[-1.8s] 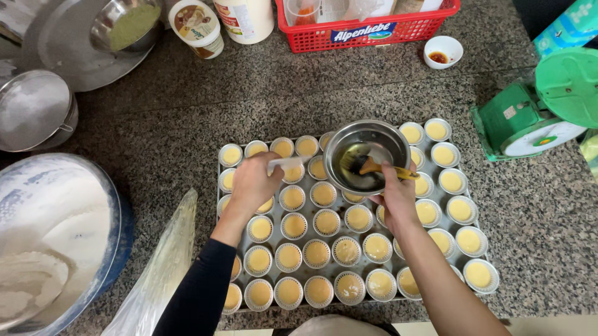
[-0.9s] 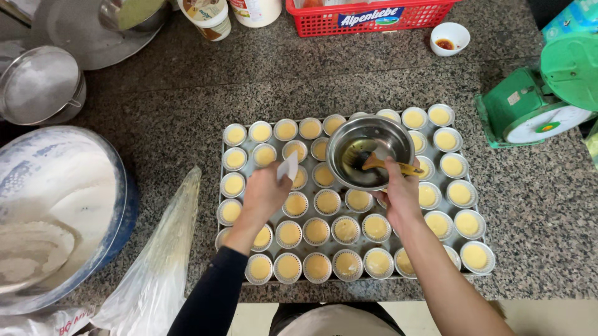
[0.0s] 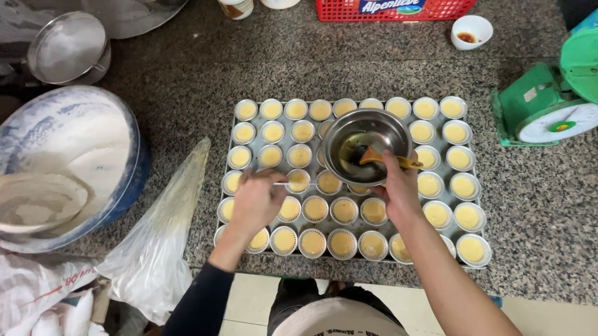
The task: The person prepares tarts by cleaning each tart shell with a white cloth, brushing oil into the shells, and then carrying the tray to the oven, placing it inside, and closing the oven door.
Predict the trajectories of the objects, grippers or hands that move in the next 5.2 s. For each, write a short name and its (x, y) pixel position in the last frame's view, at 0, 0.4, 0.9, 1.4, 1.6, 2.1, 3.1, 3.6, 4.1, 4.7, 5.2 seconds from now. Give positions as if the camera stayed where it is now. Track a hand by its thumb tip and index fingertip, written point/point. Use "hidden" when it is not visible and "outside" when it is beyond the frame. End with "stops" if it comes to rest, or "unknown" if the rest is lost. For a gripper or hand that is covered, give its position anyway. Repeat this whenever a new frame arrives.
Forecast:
white plastic scraper: (292, 184) (285, 214) (273, 200) (316, 184) (302, 184) (270, 224) (292, 257) (306, 246) (308, 204) (329, 190) (331, 169)
steel bowl of oil: (367, 147) (356, 156) (353, 170) (343, 181) (343, 187) (326, 205) (396, 217) (409, 213) (414, 205) (421, 193) (439, 189)
wooden pastry brush: (383, 159) (371, 166) (370, 180) (359, 191) (359, 198) (343, 218) (411, 232) (425, 228) (432, 219) (439, 205) (456, 202)
left hand: (282, 188)/(286, 181) (276, 218)/(282, 207) (273, 212)/(269, 197) (316, 197)/(309, 188) (295, 201)/(289, 180) (262, 236)/(261, 216) (283, 266)/(287, 256) (307, 261)/(299, 242) (311, 215)/(299, 200) (317, 200)/(318, 189) (324, 184)/(319, 171)
right hand: (387, 152)/(394, 146) (375, 160)/(383, 152) (373, 176)/(384, 160) (360, 188)/(371, 169) (359, 190)/(369, 172) (343, 214)/(353, 196) (416, 228)/(425, 216) (433, 225)/(443, 211) (439, 217)/(449, 201) (447, 201)/(453, 187) (463, 198)/(471, 184)

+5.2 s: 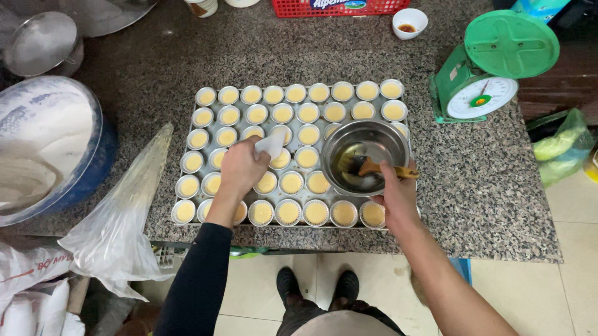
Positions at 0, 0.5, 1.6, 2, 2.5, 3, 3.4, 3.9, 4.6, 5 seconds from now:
white plastic scraper: (271, 144) (290, 142) (263, 109) (268, 114) (275, 121) (273, 91) (271, 75) (291, 72) (319, 69) (314, 61)
steel bowl of oil: (365, 158) (360, 158) (321, 121) (344, 114) (346, 101) (351, 94) (354, 91) (367, 90) (383, 91) (380, 95)
wooden pastry brush: (379, 169) (375, 168) (336, 131) (355, 126) (358, 111) (362, 105) (365, 102) (378, 101) (393, 102) (391, 106)
left hand: (264, 156)/(262, 146) (287, 150)/(278, 136) (258, 116)/(256, 107) (265, 122)/(262, 116) (265, 124)/(271, 117) (265, 99)/(267, 92) (269, 80)/(265, 76) (281, 78)/(282, 73) (307, 75)/(310, 68) (312, 66)/(308, 61)
right hand: (383, 164)/(393, 153) (377, 162)/(389, 149) (335, 121)/(347, 112) (358, 118)/(370, 112) (361, 104)/(373, 97) (365, 98)/(378, 93) (370, 95)/(381, 92) (382, 93)/(394, 89) (399, 94)/(409, 93) (396, 97)/(408, 96)

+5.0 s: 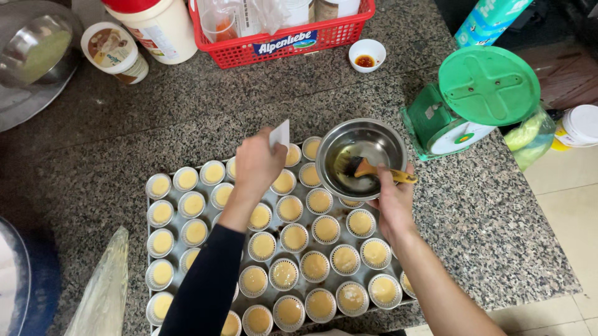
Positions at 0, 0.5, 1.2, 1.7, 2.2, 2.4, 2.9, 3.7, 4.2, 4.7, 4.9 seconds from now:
white plastic scraper: (280, 136) (314, 154) (289, 172) (274, 172) (280, 187) (286, 211) (282, 207) (294, 249) (280, 283) (276, 278) (270, 283)
steel bowl of oil: (362, 160) (341, 164) (331, 166) (354, 165) (361, 167) (358, 169) (357, 182) (370, 195) (355, 203) (355, 222) (354, 229)
wooden pastry brush: (376, 171) (357, 175) (346, 177) (368, 177) (375, 179) (373, 181) (373, 194) (386, 208) (371, 214) (372, 230) (373, 237)
left hand: (280, 144)/(273, 136) (313, 165)/(308, 149) (281, 179)/(277, 158) (273, 179)/(265, 166) (267, 195)/(271, 185) (276, 215)/(281, 206) (283, 215)/(279, 206) (283, 256)/(286, 244) (271, 295)/(273, 278) (277, 290)/(268, 272) (271, 297)/(260, 281)
right hand: (381, 164)/(391, 155) (359, 168)/(372, 151) (348, 172)/(356, 157) (371, 171)/(383, 161) (380, 171)/(388, 163) (378, 176)/(389, 165) (378, 190)/(387, 180) (392, 204)/(400, 193) (376, 211)/(381, 199) (377, 227)/(383, 209) (377, 233)/(383, 215)

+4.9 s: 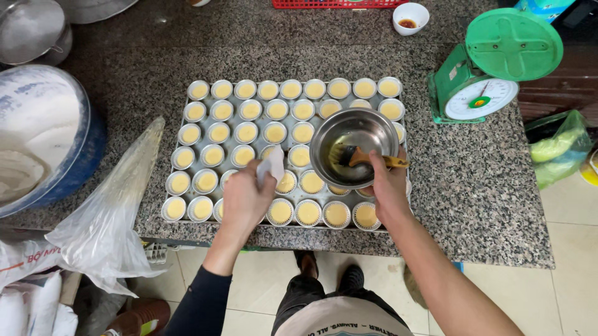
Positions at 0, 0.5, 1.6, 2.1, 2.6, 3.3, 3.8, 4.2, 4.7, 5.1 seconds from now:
white plastic scraper: (272, 165) (317, 152) (270, 201) (281, 215) (309, 210) (310, 172) (318, 195) (342, 211) (360, 197) (384, 188)
steel bowl of oil: (354, 148) (343, 157) (340, 170) (364, 168) (384, 165) (399, 153) (406, 154) (414, 166) (416, 182) (407, 185)
wooden pastry brush: (369, 159) (359, 167) (357, 177) (380, 178) (400, 177) (414, 166) (419, 168) (429, 180) (433, 195) (424, 198)
left hand: (270, 174)/(264, 163) (318, 162)/(310, 146) (268, 213)/(261, 200) (274, 221)/(279, 210) (303, 224)/(301, 209) (310, 182)/(301, 168) (313, 202)/(318, 193) (332, 222)/(333, 210) (356, 211)/(348, 195) (383, 195)/(371, 172)
right hand: (373, 152)/(383, 143) (359, 163)/(374, 145) (359, 174)/(367, 160) (383, 172)/(394, 156) (404, 171)/(413, 158) (419, 160)/(429, 150) (426, 160)/(435, 153) (436, 176)/(446, 165) (439, 191)/(448, 175) (428, 193)/(439, 174)

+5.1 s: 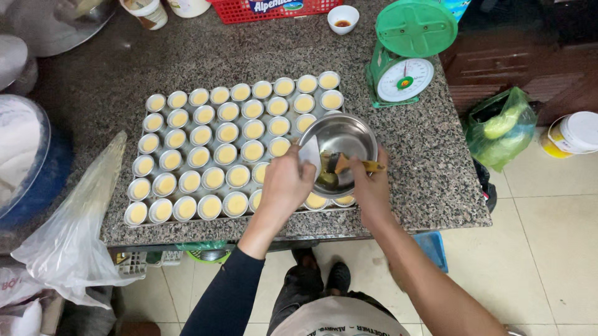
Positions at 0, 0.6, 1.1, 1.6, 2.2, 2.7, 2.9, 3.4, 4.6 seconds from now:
white plastic scraper: (310, 156) (289, 151) (282, 158) (278, 140) (272, 125) (271, 104) (279, 110) (275, 89) (288, 59)
steel bowl of oil: (337, 155) (329, 148) (351, 136) (351, 124) (343, 112) (347, 105) (347, 103) (344, 94) (325, 88)
wooden pastry brush: (353, 164) (345, 156) (364, 147) (363, 135) (356, 122) (358, 115) (358, 113) (354, 105) (338, 96)
left hand: (308, 161)/(299, 144) (285, 156)/(279, 146) (281, 166)/(276, 153) (268, 149)/(273, 139) (272, 129)/(268, 125) (268, 109)/(265, 104) (271, 113)/(273, 106) (268, 90)/(272, 83) (281, 64)/(281, 58)
right hand: (354, 158)/(365, 142) (346, 152)/(355, 139) (367, 140)/(383, 129) (369, 126)/(379, 121) (359, 116)/(371, 111) (361, 107)/(374, 102) (360, 105)/(374, 101) (357, 97)/(372, 94) (339, 89)/(353, 78)

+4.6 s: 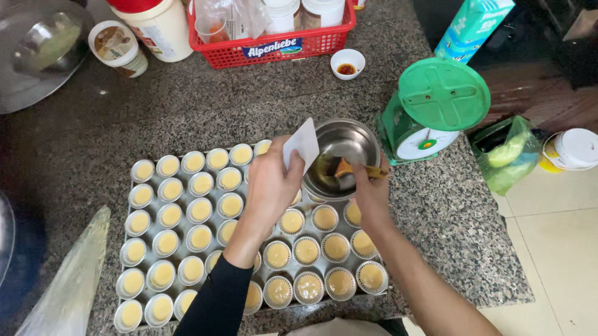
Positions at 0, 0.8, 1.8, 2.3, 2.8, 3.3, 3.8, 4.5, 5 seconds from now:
white plastic scraper: (302, 147) (275, 130) (316, 122) (339, 113) (343, 123) (345, 145) (333, 154) (312, 148) (343, 152)
steel bowl of oil: (339, 160) (358, 154) (396, 170) (397, 176) (389, 174) (367, 166) (361, 161) (394, 175) (418, 187)
wooden pastry brush: (355, 169) (370, 165) (409, 181) (411, 188) (403, 186) (381, 176) (376, 174) (406, 188) (430, 201)
left hand: (296, 154)/(293, 142) (274, 132)/(267, 126) (309, 127)/(309, 122) (338, 114)/(332, 113) (335, 124)/(340, 116) (342, 150)/(335, 150) (327, 160)/(325, 144) (309, 153)/(307, 144) (329, 154)/(334, 147)
right hand: (357, 163)/(371, 147) (375, 159)/(386, 148) (416, 174)/(424, 166) (419, 184)/(427, 174) (411, 181)/(419, 172) (383, 170)/(394, 154) (380, 168)/(393, 156) (415, 185)/(425, 174) (439, 199)/(449, 191)

